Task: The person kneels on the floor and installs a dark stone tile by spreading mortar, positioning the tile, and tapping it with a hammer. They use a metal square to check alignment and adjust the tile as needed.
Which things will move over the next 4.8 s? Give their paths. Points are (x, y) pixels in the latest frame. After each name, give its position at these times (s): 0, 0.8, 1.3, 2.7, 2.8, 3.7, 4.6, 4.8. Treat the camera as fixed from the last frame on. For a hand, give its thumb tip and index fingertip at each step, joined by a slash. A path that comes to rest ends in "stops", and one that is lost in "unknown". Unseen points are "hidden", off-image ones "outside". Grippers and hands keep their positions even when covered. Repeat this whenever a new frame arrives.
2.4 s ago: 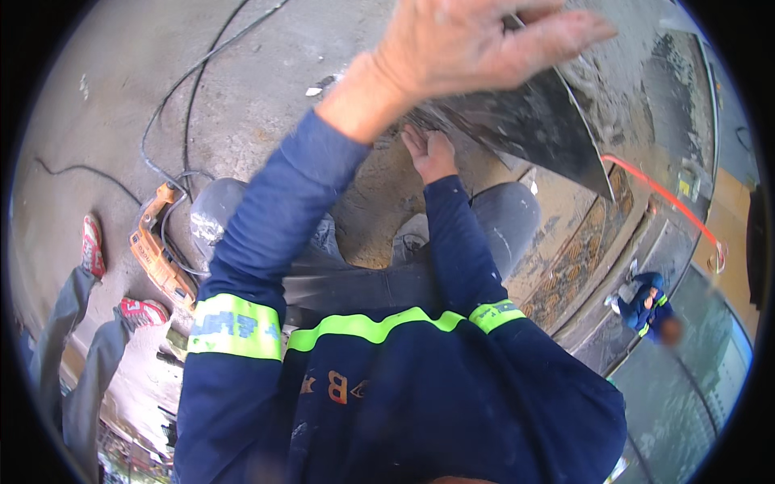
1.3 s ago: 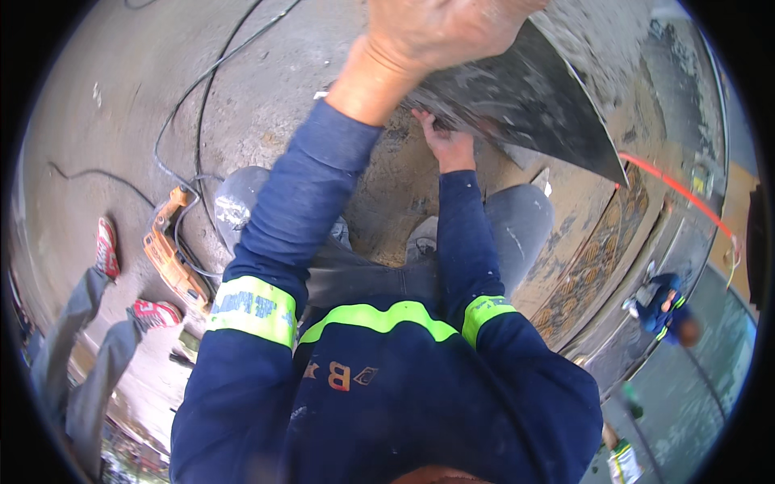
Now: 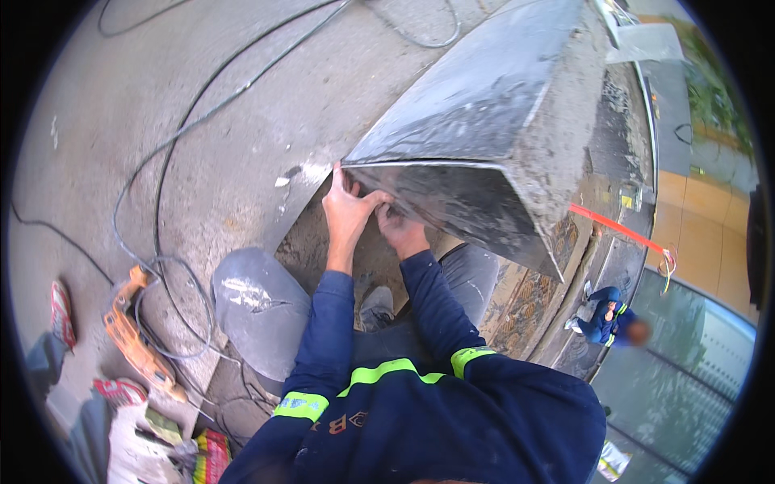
dark stone tile: (460, 203) (445, 184) (447, 182) (475, 174) (478, 176) (461, 167) (363, 159) (363, 157)
small stone chip: hidden (659, 304) hidden (642, 275) (675, 328) hidden (569, 219) hidden
left hand: (388, 191)/(341, 162) (385, 189)/(341, 152) (389, 190)/(341, 151) (395, 188)/(347, 151) (396, 186)/(351, 154) (393, 185)/(358, 154) (356, 179)/(324, 149) (355, 178)/(327, 148)
right hand: (413, 190)/(395, 187) (671, 278)/(638, 291) (672, 269)/(638, 273) (634, 286)/(617, 259) (673, 345)/(658, 296) (413, 254)/(412, 244) (561, 230)/(564, 216) (561, 216)/(572, 199)

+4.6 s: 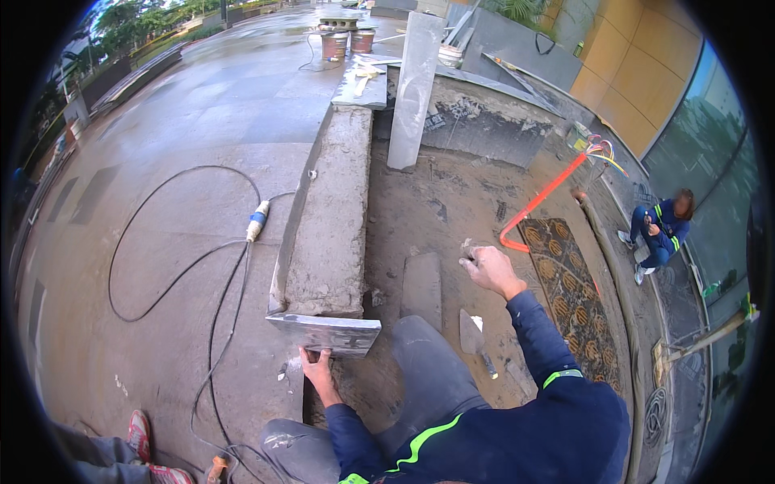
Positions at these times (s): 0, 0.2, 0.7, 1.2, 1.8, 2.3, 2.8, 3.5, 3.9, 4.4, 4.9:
dark stone tile: (327, 335) (325, 334) (300, 335) (329, 338) (349, 329) (371, 309) (385, 299) (386, 307) (369, 325) (251, 420) (259, 390)
small stone chip: (467, 252) hidden hidden hidden (370, 379) (362, 376) (321, 396) (358, 379) hidden hidden hidden
left hand: (329, 350)/(302, 344) (327, 350)/(302, 343) (318, 349)/(296, 342) (326, 349)/(301, 345) (332, 347)/(305, 341) (340, 344)/(306, 339) (346, 338)/(310, 346) (345, 343)/(309, 343) (334, 349)/(298, 345) (299, 382)/(280, 374) (294, 367)/(291, 359)
right hand: (467, 265)/(464, 254) (451, 260)/(449, 241) (481, 350)/(481, 349) (474, 357)/(478, 354) (369, 385)/(365, 379) (363, 380)/(359, 373) (313, 400)/(323, 394) (354, 389)/(362, 385) (373, 391)/(374, 389) (329, 411)/(327, 414) (345, 414)/(341, 417)

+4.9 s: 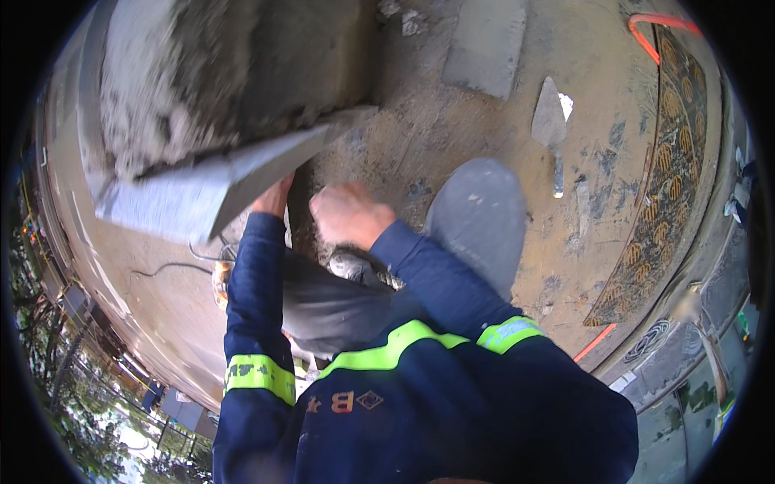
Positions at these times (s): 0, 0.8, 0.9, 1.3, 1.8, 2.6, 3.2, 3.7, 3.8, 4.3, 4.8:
dark stone tile: (236, 181) (264, 90) (264, 94) (263, 92) (261, 84) (233, 68) (225, 109) (231, 92) (247, 83) (269, 94) (266, 95)
narrow gray stone strip: (582, 206) (582, 206) (582, 206) (582, 206) (582, 206) (582, 206) (582, 195) (591, 201) (556, 182) (347, 126) (351, 127)
small stone chip: hidden (332, 121) (325, 123) (326, 128) (362, 130) hidden hidden hidden hidden hidden hidden
left hand: (278, 137)/(278, 124) (303, 117)/(279, 91) (300, 117)/(276, 90) (301, 116)/(272, 88) (300, 113)/(272, 89) (288, 104)/(262, 93) (266, 116)/(265, 105) (292, 116)/(270, 98) (298, 115)/(270, 97) (300, 114)/(272, 94) (297, 113)/(275, 93)
right hand: (327, 217)/(325, 216) (324, 138)/(357, 107) (318, 142)/(346, 111) (329, 141)/(329, 113) (356, 138)/(367, 114) (399, 141)/(413, 144) (576, 209)/(590, 206) (578, 209)/(597, 202) (553, 207)/(571, 184) (364, 143)/(376, 118) (372, 143)/(382, 123)

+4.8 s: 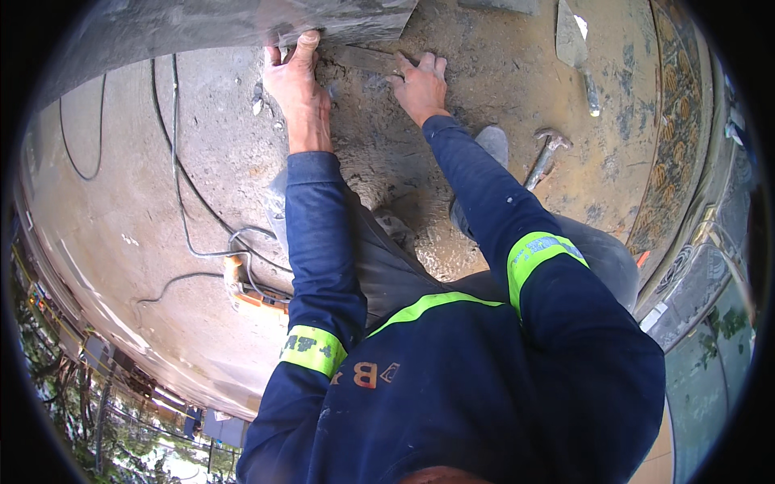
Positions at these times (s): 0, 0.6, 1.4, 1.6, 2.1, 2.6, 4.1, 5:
dark stone tile: (266, 22) outside outside outside outside outside outside outside
narrow gray stone strip: (366, 60) (370, 72) (418, 74) stops
small stone chip: hidden hidden (498, 34) hidden hidden hidden (346, 24) hidden
left hand: (313, 30)/(275, 25) (332, 29)/(293, 20) (337, 25)/(295, 23) (343, 22)/(292, 28) (345, 20)/(283, 31) (349, 17)/(287, 28) (324, 9)/(285, 18) (304, 22)/(284, 25)
right hand: (391, 79)/(398, 56) (395, 79)/(401, 54) (481, 28)/(500, 26) unknown

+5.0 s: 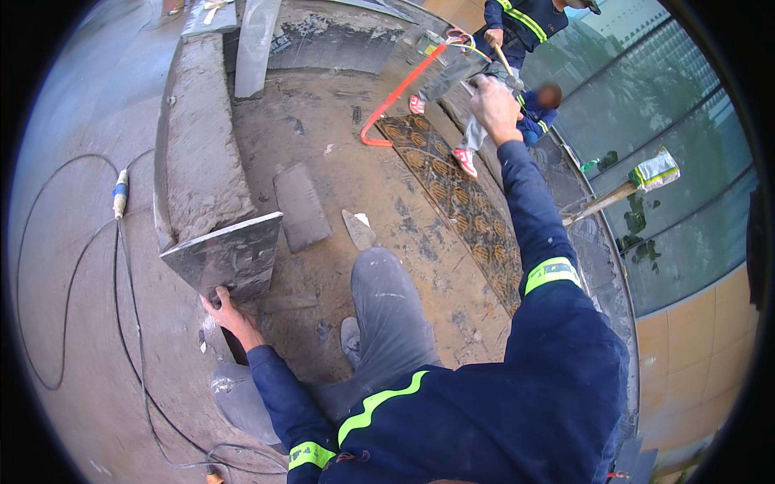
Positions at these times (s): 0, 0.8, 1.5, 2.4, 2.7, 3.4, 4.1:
dark stone tile: (232, 257) (251, 248) (256, 226) (256, 221) (256, 220) (251, 227) (243, 249)
rubber mallet with wooden handle: (507, 69) (509, 116) (464, 76) (223, 237) (203, 231) (321, 287) (270, 308)
left hand: (218, 287)/(203, 291) (229, 286)/(207, 288) (232, 273)/(207, 283) (231, 271)/(208, 285) (231, 270)/(206, 284) (228, 278)/(207, 289) (224, 288)/(202, 287)
right hand: (477, 93)/(475, 86) (542, 136)/(525, 116) (466, 118)/(465, 101) (260, 252)/(275, 230) (250, 241)/(260, 231) (349, 291)/(353, 277) (282, 316)/(282, 306)

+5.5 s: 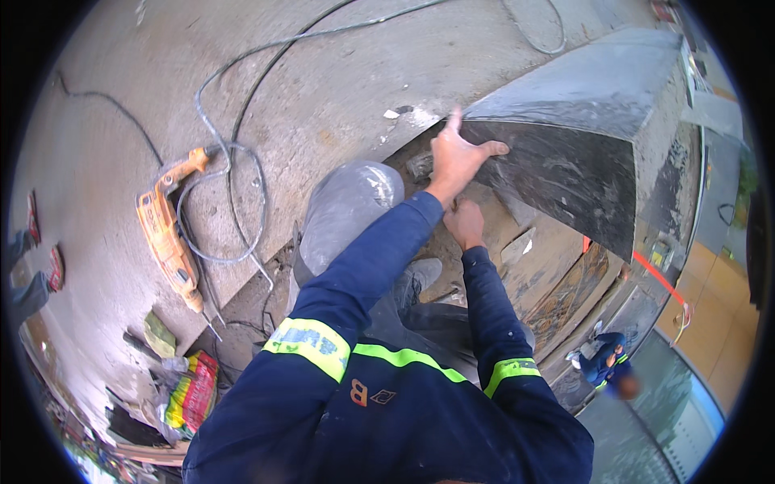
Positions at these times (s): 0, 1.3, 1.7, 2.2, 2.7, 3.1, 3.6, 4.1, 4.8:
dark stone tile: (563, 181) (542, 158) (508, 134) (504, 132) (523, 157) (541, 163) (560, 171) (565, 173) (564, 164)
rubber mallet with wooden handle: (438, 184) (450, 187) (444, 179) (433, 185) (445, 191) (470, 230) (511, 248) (529, 215) (531, 223)
left hand: (507, 151)/(453, 109) (501, 164)/(463, 106) (493, 161)/(472, 108) (494, 160)/(470, 110) (496, 165)/(454, 99) (507, 172)/(456, 101) (513, 173)/(460, 100) (508, 160)/(461, 99) (506, 162)/(458, 101)
right hand: (442, 204)/(454, 204) (445, 191)/(454, 190) (441, 199)/(447, 196) (437, 201)/(442, 198) (441, 198)/(448, 196) (471, 245)/(482, 242) (519, 276)/(540, 266) (529, 247)/(550, 242) (533, 256)/(543, 252)

